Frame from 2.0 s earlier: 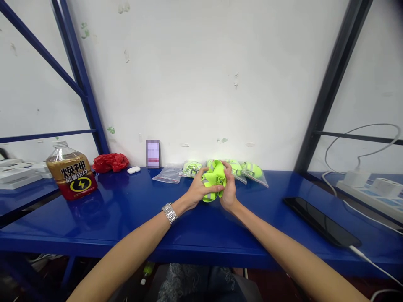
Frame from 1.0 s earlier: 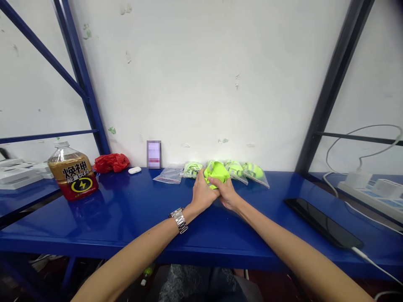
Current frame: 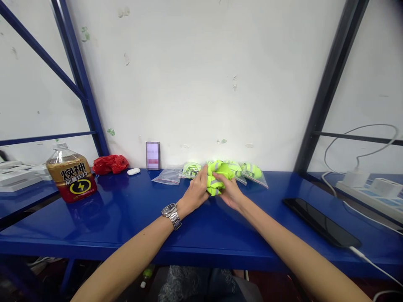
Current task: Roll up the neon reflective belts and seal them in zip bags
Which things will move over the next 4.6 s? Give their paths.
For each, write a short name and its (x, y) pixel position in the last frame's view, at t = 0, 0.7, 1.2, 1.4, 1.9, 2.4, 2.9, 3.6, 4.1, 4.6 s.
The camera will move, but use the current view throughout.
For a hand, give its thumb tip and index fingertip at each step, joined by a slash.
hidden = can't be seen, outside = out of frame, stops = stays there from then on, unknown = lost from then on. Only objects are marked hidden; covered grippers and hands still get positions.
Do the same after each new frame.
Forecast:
neon yellow reflective belt: (218, 176) (216, 178) (222, 173) (225, 171) (229, 170) (227, 170) (228, 169) (218, 177) stops
clear zip bag: (167, 176) (167, 176) (170, 178) (181, 184) (191, 194) (191, 211) (191, 182) (186, 179) (205, 175) (200, 168)
left hand: (208, 188)/(209, 165) (210, 196)/(208, 166) (172, 187)/(167, 192) (201, 195)/(195, 201) (189, 213)/(205, 182) (210, 219)/(208, 182) (212, 196)/(205, 159) (212, 190)/(207, 160) (215, 188)/(209, 162) (207, 176)/(204, 180)
right hand: (213, 174)/(215, 170) (211, 181)/(214, 171) (216, 176)/(220, 169) (219, 174)/(223, 167) (224, 170)/(227, 165) (224, 171)/(227, 165) (225, 170)/(227, 163) (210, 181)/(213, 170) (212, 185)/(215, 166) (213, 186)/(214, 168)

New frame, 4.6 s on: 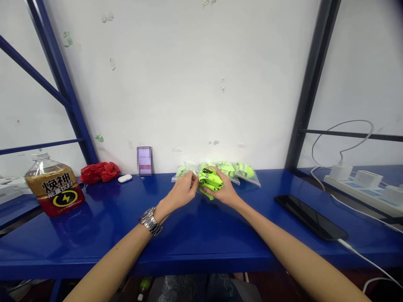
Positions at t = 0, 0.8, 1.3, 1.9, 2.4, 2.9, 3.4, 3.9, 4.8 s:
neon yellow reflective belt: (210, 180) (209, 182) (209, 182) (206, 184) (204, 185) (203, 186) (203, 185) (202, 184) (203, 187)
clear zip bag: (190, 172) (190, 172) hidden hidden (187, 208) (183, 200) (179, 192) (176, 185) (172, 184)
left hand: (198, 179)/(196, 184) (198, 183)/(199, 185) (206, 205)/(203, 173) (206, 207)/(201, 174) (203, 207)/(201, 183) (201, 205)/(200, 179) (203, 204)/(201, 177) (199, 201)/(198, 176) (198, 194)/(209, 174)
right hand: (205, 189)/(204, 170) (202, 187)/(205, 171) (201, 184)/(203, 175) (201, 190)/(201, 180) (203, 199)/(201, 182) (197, 202)/(203, 180) (198, 198)/(204, 181) (200, 190)/(201, 176) (197, 190)/(202, 192)

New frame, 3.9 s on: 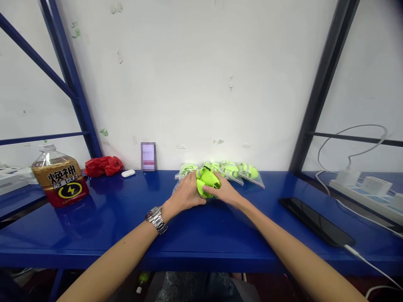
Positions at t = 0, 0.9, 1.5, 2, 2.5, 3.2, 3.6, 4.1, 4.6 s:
neon yellow reflective belt: (207, 182) (209, 185) (211, 183) (207, 187) (204, 191) (205, 192) (208, 190) (205, 193) (205, 192)
clear zip bag: (181, 182) (178, 181) (188, 170) (195, 168) (195, 172) (201, 174) (204, 175) stops
left hand: (203, 199)/(203, 175) (202, 192)/(216, 173) (207, 196)/(222, 177) (199, 180)/(200, 179) (195, 184)/(195, 186) (199, 186)/(197, 187) (203, 185)/(201, 183) (202, 189)/(198, 190) (205, 191)/(203, 189)
right hand: (205, 189)/(206, 174) (203, 188)/(207, 190) (204, 186)/(206, 183) (220, 192)/(208, 188) (220, 196)/(205, 190) (217, 197)/(206, 193) (212, 194)/(206, 188) (205, 204)/(205, 186) (204, 202)/(203, 179)

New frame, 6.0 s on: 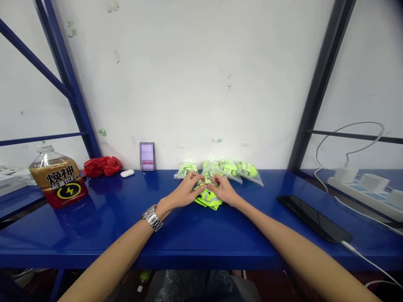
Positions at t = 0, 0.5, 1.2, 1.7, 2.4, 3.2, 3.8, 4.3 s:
left hand: (204, 186)/(206, 182) (206, 187)/(205, 174) (192, 189)/(191, 185) (201, 182)/(196, 183) (204, 183)/(198, 187) (207, 187)/(206, 193) (201, 185)/(196, 189) (207, 187)/(204, 187)
right hand: (207, 184)/(215, 185) (210, 178)/(212, 177) (202, 189)/(205, 181) (208, 186)/(212, 179) (205, 187)/(207, 181) (205, 186)/(206, 169) (207, 186)/(206, 174) (211, 177)/(218, 183)

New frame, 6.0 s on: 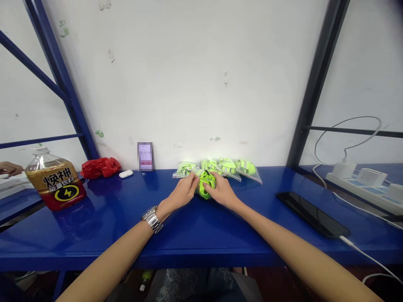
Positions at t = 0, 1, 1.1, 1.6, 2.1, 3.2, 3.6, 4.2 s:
neon yellow reflective belt: (206, 185) (206, 183) (205, 183) (204, 181) (200, 178) (206, 177) (197, 171) (197, 174)
clear zip bag: (205, 180) (203, 179) (203, 179) (202, 177) (200, 178) (205, 178) (197, 170) (196, 172)
left hand: (199, 179)/(197, 185) (198, 182)/(196, 186) (196, 182)/(195, 185) (195, 185)/(196, 186) (208, 194)/(207, 199) (199, 172)/(197, 180) (191, 158)/(183, 157) (181, 153)/(178, 157)
right hand: (205, 184)/(206, 174) (205, 190)/(204, 173) (204, 189)/(205, 172) (205, 185)/(208, 182) (212, 182)/(216, 186) (210, 182)/(212, 176) (215, 162)/(208, 155) (209, 156)/(207, 158)

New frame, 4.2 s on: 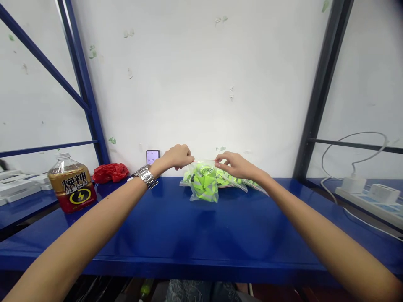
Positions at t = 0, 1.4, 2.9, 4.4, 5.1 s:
neon yellow reflective belt: (205, 183) (204, 193) (211, 199) (207, 196) (203, 192)
clear zip bag: (204, 180) (203, 192) (207, 197) (206, 192) (202, 192)
left hand: (190, 162)/(187, 166) (197, 175)/(203, 171) (203, 186)/(205, 177) (216, 203)/(216, 183) (208, 206)/(199, 170)
right hand: (217, 166)/(215, 168) (201, 202)/(199, 183) (203, 200)/(221, 195) (204, 215)/(206, 197) (219, 185)/(216, 187)

